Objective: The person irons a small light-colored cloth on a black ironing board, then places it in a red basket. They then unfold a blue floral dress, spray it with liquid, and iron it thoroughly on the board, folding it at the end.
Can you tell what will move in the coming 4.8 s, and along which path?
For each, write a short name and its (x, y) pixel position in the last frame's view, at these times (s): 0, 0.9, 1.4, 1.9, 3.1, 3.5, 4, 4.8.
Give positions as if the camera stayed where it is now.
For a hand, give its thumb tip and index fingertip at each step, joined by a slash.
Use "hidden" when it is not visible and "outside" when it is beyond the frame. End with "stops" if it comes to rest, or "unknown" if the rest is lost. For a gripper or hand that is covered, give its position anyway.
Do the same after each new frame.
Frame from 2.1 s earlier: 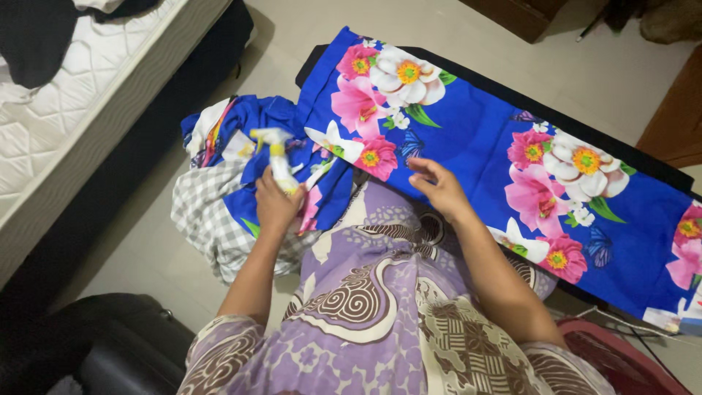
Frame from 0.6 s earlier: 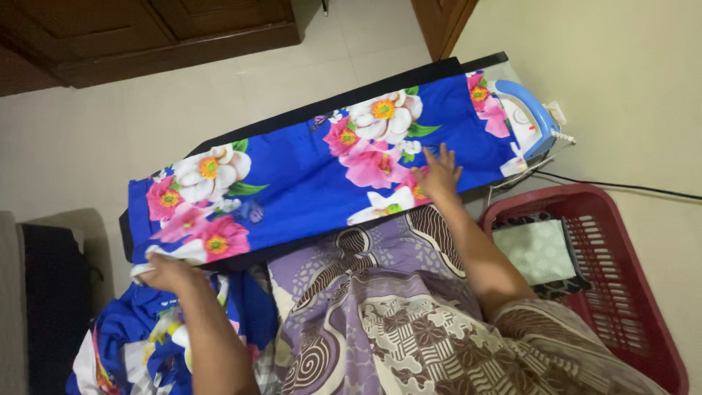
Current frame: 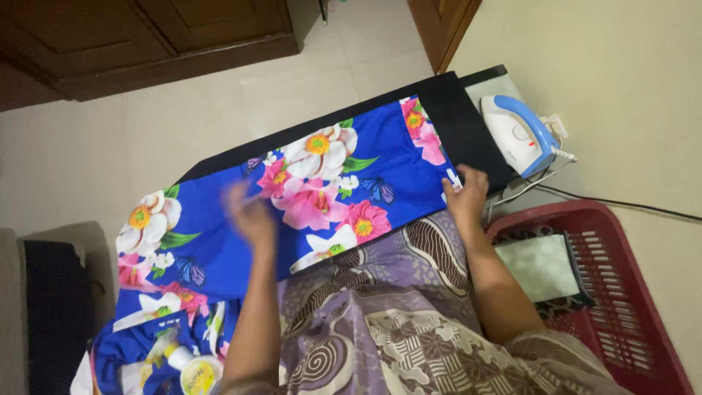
blue floral cloth: (280, 203) (270, 186) (318, 171) (274, 185) (273, 209) stops
blue and white iron: (520, 135) (520, 135) (520, 135) (520, 135) (418, 138) (425, 122) (443, 182) (397, 151)
left hand: (255, 199)/(245, 187) (394, 105)/(400, 103) (401, 83)/(398, 76) (402, 96)/(400, 69) (391, 206)/(376, 173) (392, 208)/(377, 174) (393, 206)/(376, 169) (369, 188)/(356, 166)
right hand: (445, 180)/(460, 166) (441, 188)/(448, 179) (461, 187)/(458, 190) (448, 183)/(457, 182) (427, 129)/(433, 118) (436, 112)/(439, 98) (447, 179)/(454, 164) (401, 147)/(407, 129)

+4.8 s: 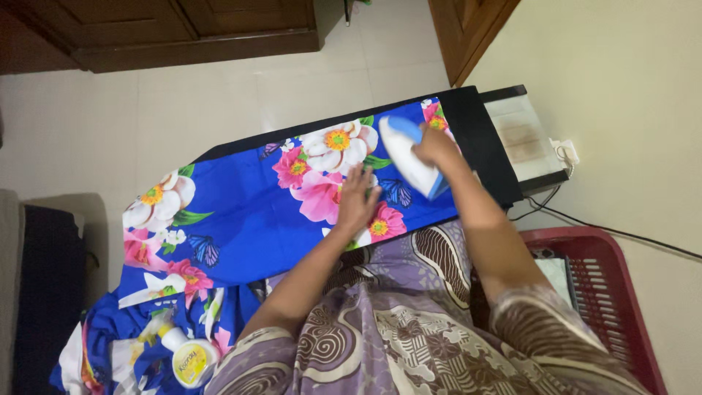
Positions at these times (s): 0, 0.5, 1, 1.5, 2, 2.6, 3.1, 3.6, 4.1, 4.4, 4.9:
blue and white iron: (411, 154) (364, 186) (407, 138) (319, 179) (417, 133) (414, 176) (416, 142) (406, 209) (414, 192) (453, 206) (458, 160)
left hand: (381, 186)/(370, 163) (314, 191)/(294, 170) (276, 161)/(270, 147) (262, 147)/(255, 146) (258, 149)/(255, 148) (369, 195)/(351, 165) (370, 194)/(352, 164) (360, 200)/(342, 177) (368, 210)/(338, 182) (368, 210)/(348, 182) (368, 215)/(349, 186)
right hand: (415, 150)/(422, 133) (375, 176)/(376, 167) (406, 129)/(422, 112) (321, 174)/(325, 161) (425, 121)/(435, 110) (416, 171)/(433, 157) (417, 133)/(432, 120) (407, 206)/(417, 189) (421, 188)/(427, 176) (454, 198)/(468, 186) (461, 154)/(470, 144)

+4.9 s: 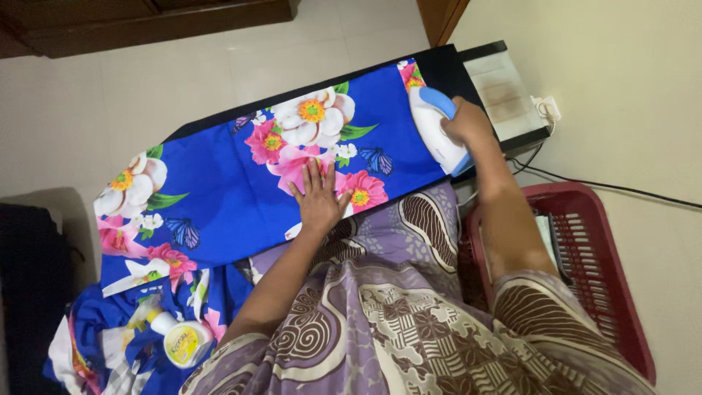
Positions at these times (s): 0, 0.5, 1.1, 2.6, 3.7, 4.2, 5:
blue and white iron: (440, 129) (399, 190) (427, 166) (313, 176) (280, 184) (269, 159) (320, 176)
left hand: (351, 191)/(330, 162) (339, 185)/(314, 160) (351, 190)/(323, 161) (289, 210)/(256, 188) (258, 215)/(226, 200) (254, 213)/(227, 199) (244, 213)/(207, 200)
right hand: (443, 123)/(452, 111) (400, 195)/(400, 180) (426, 159)/(444, 147) (309, 172)/(318, 154) (275, 178)/(283, 161) (255, 154)/(265, 146) (316, 170)/(323, 161)

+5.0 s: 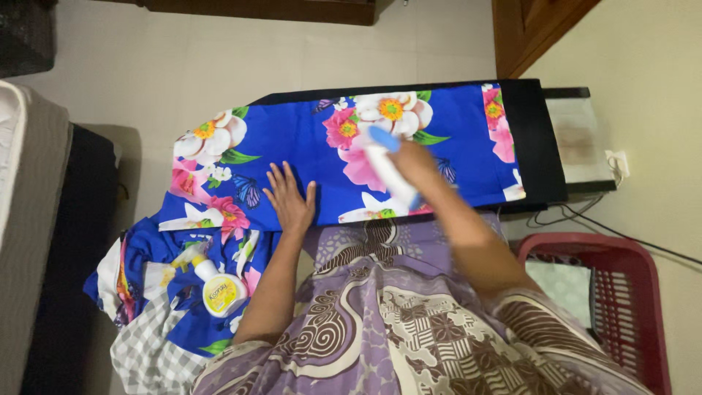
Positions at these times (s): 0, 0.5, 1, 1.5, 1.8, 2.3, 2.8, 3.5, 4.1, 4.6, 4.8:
blue and white iron: (389, 165) (448, 186) (366, 205) (441, 197) (361, 171) (339, 133) (327, 157) (326, 192) (331, 149) (436, 178) (380, 169)
left hand: (313, 183)/(282, 163) (311, 183)/(292, 164) (292, 174)/(277, 158) (319, 184)/(293, 161) (316, 186)/(297, 164) (308, 188)/(304, 171) (279, 173)/(265, 155) (276, 174)/(265, 156) (273, 176)/(262, 157) (315, 174)/(294, 153) (342, 177)/(307, 155)
right hand: (388, 157)/(395, 150) (444, 182)/(448, 173) (380, 207)/(372, 200) (439, 198)/(441, 188) (354, 164)/(359, 163) (325, 117)/(333, 125) (311, 144)/(319, 130) (313, 188)/(321, 184) (319, 143)/(324, 143) (435, 179)/(441, 158) (375, 166)/(381, 147)

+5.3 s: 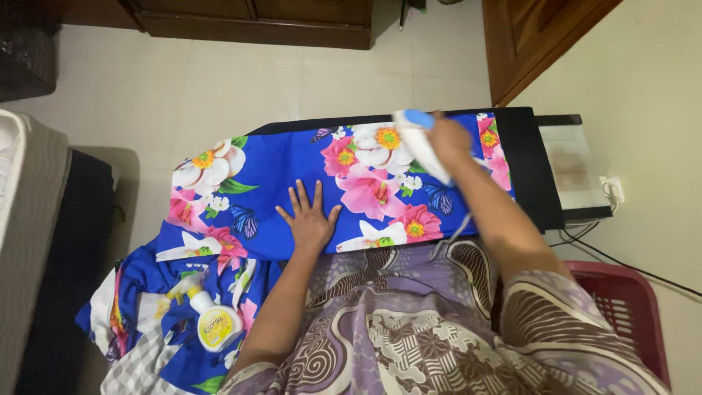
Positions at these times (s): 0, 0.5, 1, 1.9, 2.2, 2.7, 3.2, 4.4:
blue and white iron: (422, 143) (383, 191) (367, 148) (389, 223) (498, 230) (465, 179) (471, 136) (389, 133)
left hand: (340, 206)/(317, 180) (338, 207)/(305, 182) (338, 207)/(318, 182) (316, 198)/(297, 175) (321, 201)/(298, 177) (392, 219)/(376, 184) (391, 224)/(374, 189) (358, 222)/(331, 195)
right hand: (431, 131)/(439, 119) (381, 190)/(386, 176) (370, 133)/(378, 125) (392, 221)/(395, 213) (502, 231)/(499, 217) (473, 176)/(474, 163) (472, 136)/(475, 127) (392, 126)/(396, 116)

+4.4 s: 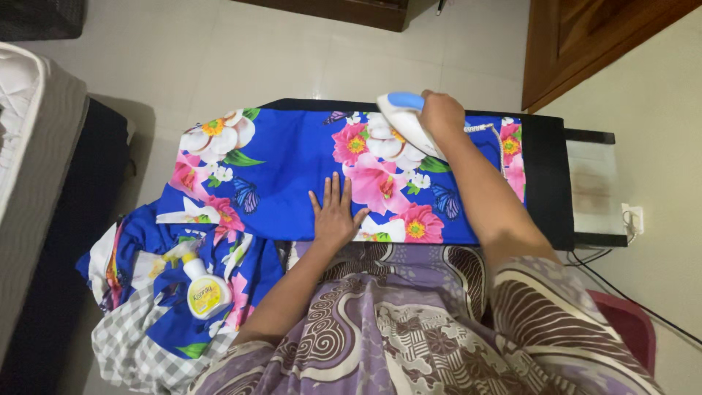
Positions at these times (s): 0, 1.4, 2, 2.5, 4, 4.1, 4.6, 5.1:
blue and white iron: (412, 123) (351, 198) (323, 220) (443, 220) (457, 171) (432, 188) (533, 208) (508, 154)
left hand: (368, 210)/(345, 179) (294, 203)/(284, 181) (272, 226)/(267, 218) (281, 219)/(281, 227) (355, 210)/(360, 215) (354, 211)/(360, 215) (360, 217)/(367, 219) (355, 211)/(359, 214)
right hand: (417, 116)/(422, 105) (354, 202)/(352, 189) (325, 224)/(328, 210) (449, 214)/(460, 205) (456, 153)/(467, 153) (425, 172)/(431, 166) (533, 193)/(550, 194) (508, 136)/(523, 135)

